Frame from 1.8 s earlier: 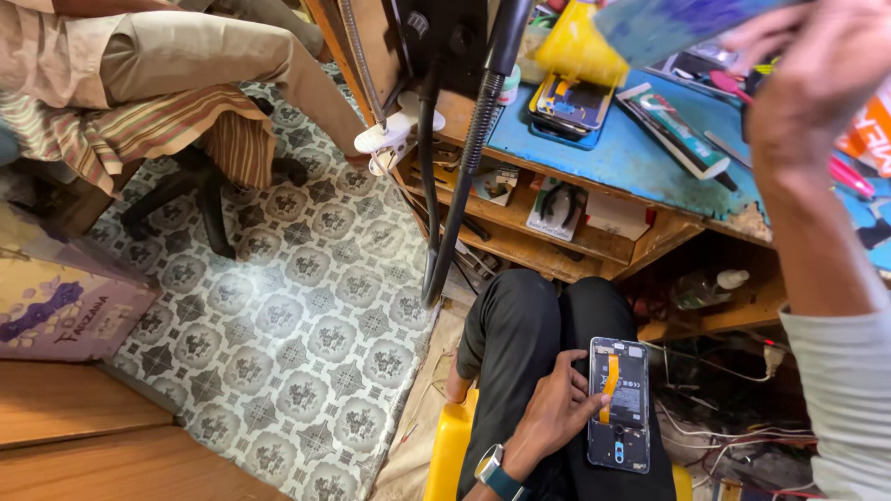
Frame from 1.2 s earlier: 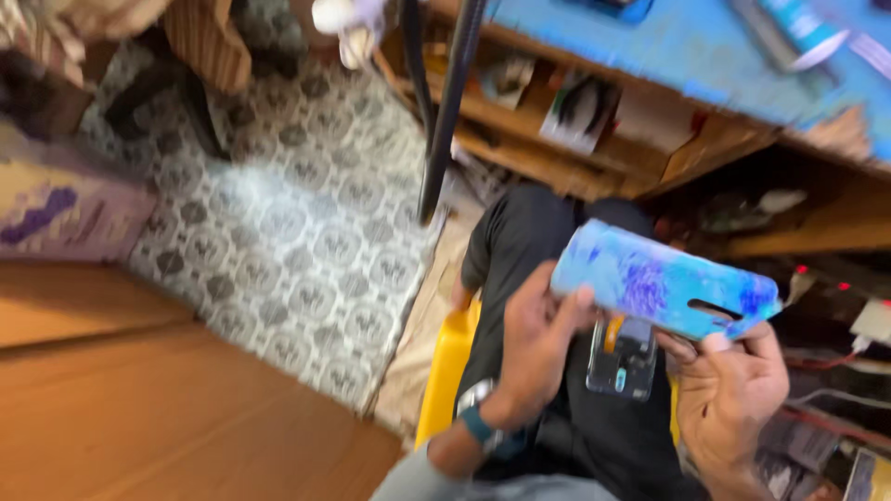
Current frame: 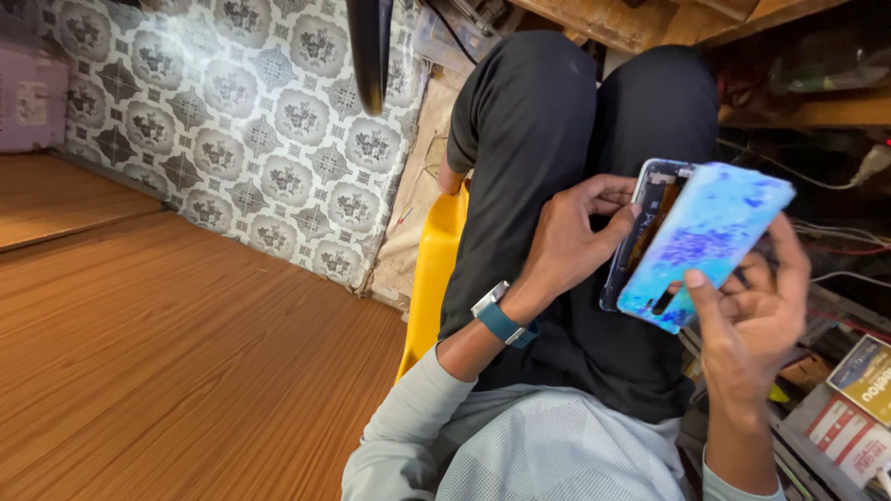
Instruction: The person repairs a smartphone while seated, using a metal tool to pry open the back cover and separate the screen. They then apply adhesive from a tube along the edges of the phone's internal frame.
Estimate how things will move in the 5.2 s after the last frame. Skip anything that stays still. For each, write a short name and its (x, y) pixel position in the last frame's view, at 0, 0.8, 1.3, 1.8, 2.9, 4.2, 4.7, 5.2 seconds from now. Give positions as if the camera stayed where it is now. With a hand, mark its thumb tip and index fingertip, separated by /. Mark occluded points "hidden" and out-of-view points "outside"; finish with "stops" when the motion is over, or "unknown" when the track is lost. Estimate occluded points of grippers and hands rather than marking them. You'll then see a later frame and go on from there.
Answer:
opened smartphone with orange ribbon cable: (642, 234) (644, 243) (644, 244) (645, 246) (637, 247) (636, 249) (623, 256) (659, 265)
blue patterned phone back cover: (704, 246) (694, 260) (697, 260) (697, 260) (689, 262) (684, 265) (676, 275) (662, 264)
left hand: (634, 209)/(637, 188) (623, 243)/(631, 196) (628, 242)/(635, 201) (638, 232)/(636, 203) (634, 231)/(628, 206) (638, 210)/(629, 214) (631, 214)/(627, 230) (615, 218)/(627, 218)
right hand: (694, 275)/(770, 223) (683, 281)/(747, 234) (684, 279)/(750, 234) (689, 281)/(750, 236) (678, 282)/(741, 235) (673, 285)/(731, 234) (674, 296)/(735, 242) (650, 284)/(712, 243)

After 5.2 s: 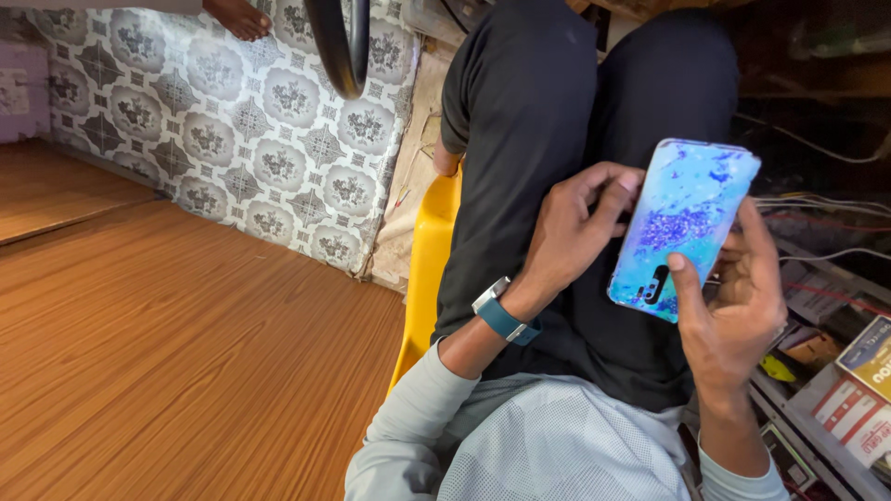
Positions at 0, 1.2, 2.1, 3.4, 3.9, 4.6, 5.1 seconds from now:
opened smartphone with orange ribbon cable: (679, 231) (675, 233) (689, 248) (664, 187) (615, 191) (604, 200) (602, 204)
blue patterned phone back cover: (684, 230) (676, 232) (690, 245) (662, 288) (640, 343) stops
left hand: (632, 182)/(644, 183) (673, 207)/(665, 181) (674, 221)/(670, 207) (647, 154)/(653, 130) (672, 148)/(684, 144) (647, 167)/(649, 174) (662, 170)/(659, 167)
right hand: (670, 252)/(739, 205) (642, 273)/(708, 206) (728, 206)/(757, 166) (727, 272)/(737, 250) (672, 300)/(677, 283) (695, 171)/(704, 153) (692, 165)/(698, 157)

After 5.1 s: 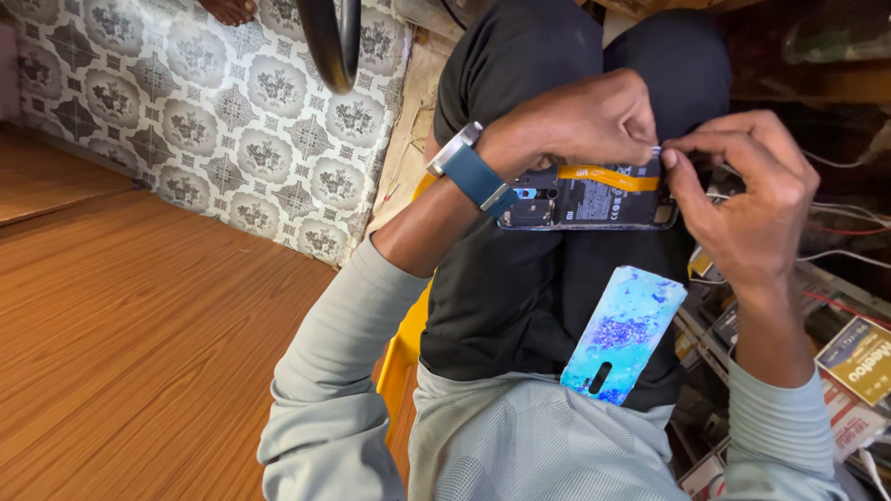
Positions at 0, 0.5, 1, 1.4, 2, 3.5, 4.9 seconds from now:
left hand: (648, 159)/(645, 156) (664, 157)/(641, 137) (655, 158)/(646, 143) (648, 155)/(640, 141) (653, 155)/(649, 146) (653, 156)/(642, 151) (645, 164)/(631, 159)
right hand: (678, 154)/(684, 145) (683, 156)/(688, 149) (675, 157)/(686, 149) (681, 149)/(682, 134) (696, 159)/(696, 152) (685, 153)/(687, 142) (662, 150)/(676, 148)

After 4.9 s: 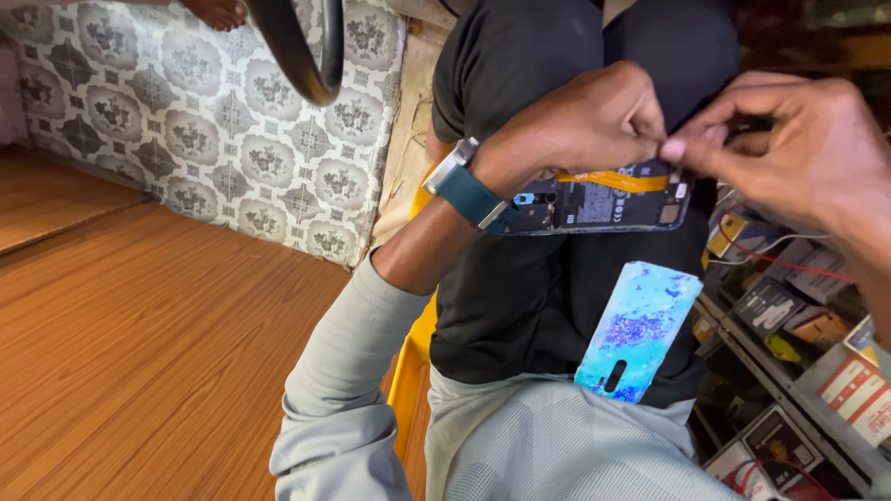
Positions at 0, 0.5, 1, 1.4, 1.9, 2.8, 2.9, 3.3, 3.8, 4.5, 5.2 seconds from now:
opened smartphone with orange ribbon cable: (596, 196) (594, 198) (595, 197) (632, 214) (634, 231) (622, 261) (620, 265) (601, 254) (601, 249) (596, 250) (625, 254)
metal tweezers: hidden hidden hidden hidden hidden hidden hidden (776, 274) (694, 244) (700, 240) (768, 218)
left hand: (663, 154)/(647, 149) (651, 151)/(656, 146) (657, 153)/(654, 145) (671, 169)/(682, 155) (658, 180)/(672, 169) (624, 208)/(635, 195) (618, 217)/(630, 203) (602, 204)/(615, 183) (604, 201)/(617, 180) (600, 203)/(616, 180) (613, 201)/(618, 190)
right hand: (680, 138)/(696, 135) (683, 152)/(685, 136) (694, 158)/(696, 139) (716, 154)/(720, 130) (707, 167)/(711, 151) unknown

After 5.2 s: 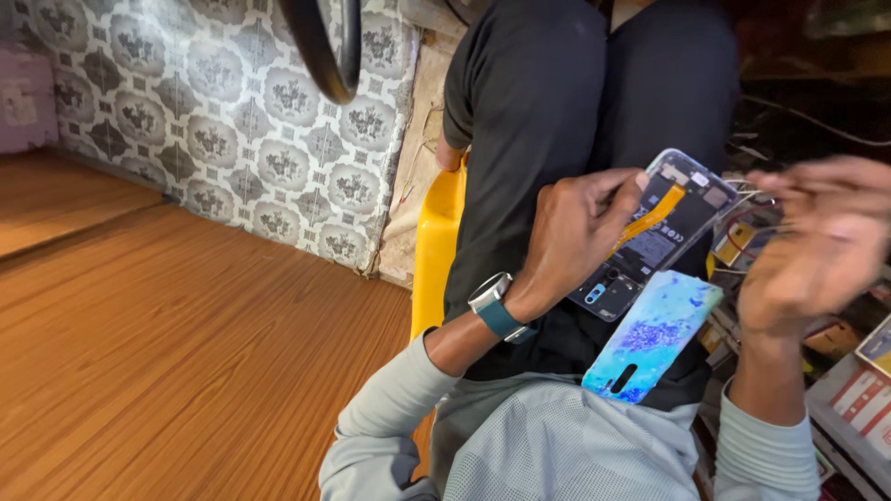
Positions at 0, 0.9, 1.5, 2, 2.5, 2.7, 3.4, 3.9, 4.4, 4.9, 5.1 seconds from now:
opened smartphone with orange ribbon cable: (650, 234) (633, 246) (632, 246) (634, 242) (619, 249) (651, 239) (646, 241) (640, 236) (657, 220) (648, 227) (648, 227)
blue patterned phone back cover: (651, 337) (651, 337) (651, 337) (651, 337) (651, 337) (651, 337) (651, 337) (744, 332) (610, 359) stops
metal tweezers: (794, 192) (765, 183) (759, 182) (757, 183) (737, 174) (754, 211) (793, 294) (766, 292) (735, 289) (699, 287) (677, 277)
left hand: (639, 181)/(644, 173) (623, 208)/(638, 193) (610, 233)/(634, 198) (630, 218)/(629, 193) (604, 220)/(619, 200) (624, 218)/(634, 193) (614, 241)/(611, 193) (607, 240)/(603, 195) (620, 229)/(628, 185) (610, 223)/(622, 185) (609, 221)/(619, 186)
right hand: (779, 214)/(814, 177) (653, 216)/(717, 199) (653, 215)/(715, 203) (651, 212)/(713, 191) (626, 207)/(691, 189) (754, 215)/(775, 203) (762, 270)/(739, 270) (731, 376)/(759, 382) (723, 385)/(734, 397) (656, 252)/(694, 247) (640, 244)/(666, 241)

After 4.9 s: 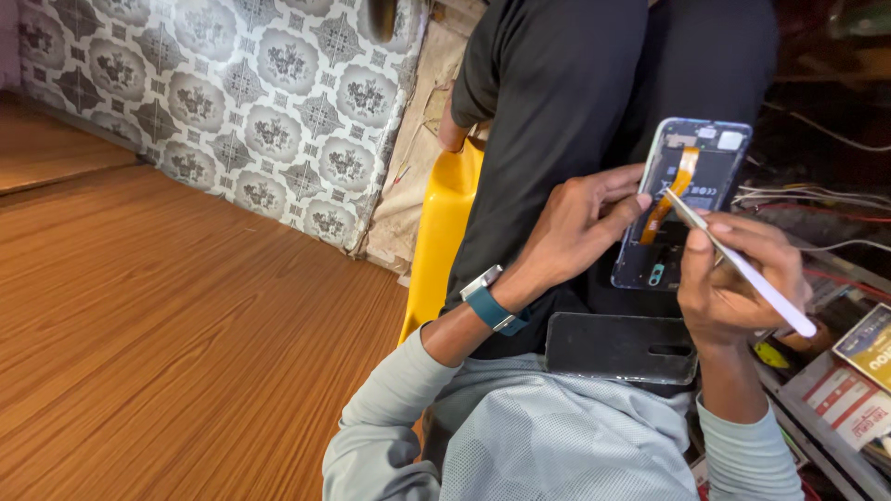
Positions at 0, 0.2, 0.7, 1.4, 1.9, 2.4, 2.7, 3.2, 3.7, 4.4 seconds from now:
opened smartphone with orange ribbon cable: (681, 205) (681, 204) (680, 202) (659, 202) (637, 208) (627, 227) (613, 250) (614, 251) (612, 255) (605, 249)
metal tweezers: (738, 262) (712, 253) (705, 246) (702, 235) (696, 235) (689, 201) (685, 184) (640, 147) (657, 171) (687, 221)
left hand: (643, 198)/(656, 162) (643, 196)/(653, 163) (641, 187)/(647, 160) (624, 177)/(629, 163) (616, 169)/(614, 185) (607, 180)/(595, 206) (617, 199)/(606, 210) (618, 202)/(604, 214) (619, 203)/(599, 218) (624, 195)/(587, 222)
right hand: (696, 225)/(735, 222) (676, 219)/(703, 217) (671, 212)/(697, 212) (666, 203)/(691, 201) (661, 205)/(680, 202) (687, 189)/(712, 196) (644, 186)/(661, 186) (636, 198)/(666, 172) (638, 200)/(654, 178) (652, 193)/(679, 204)

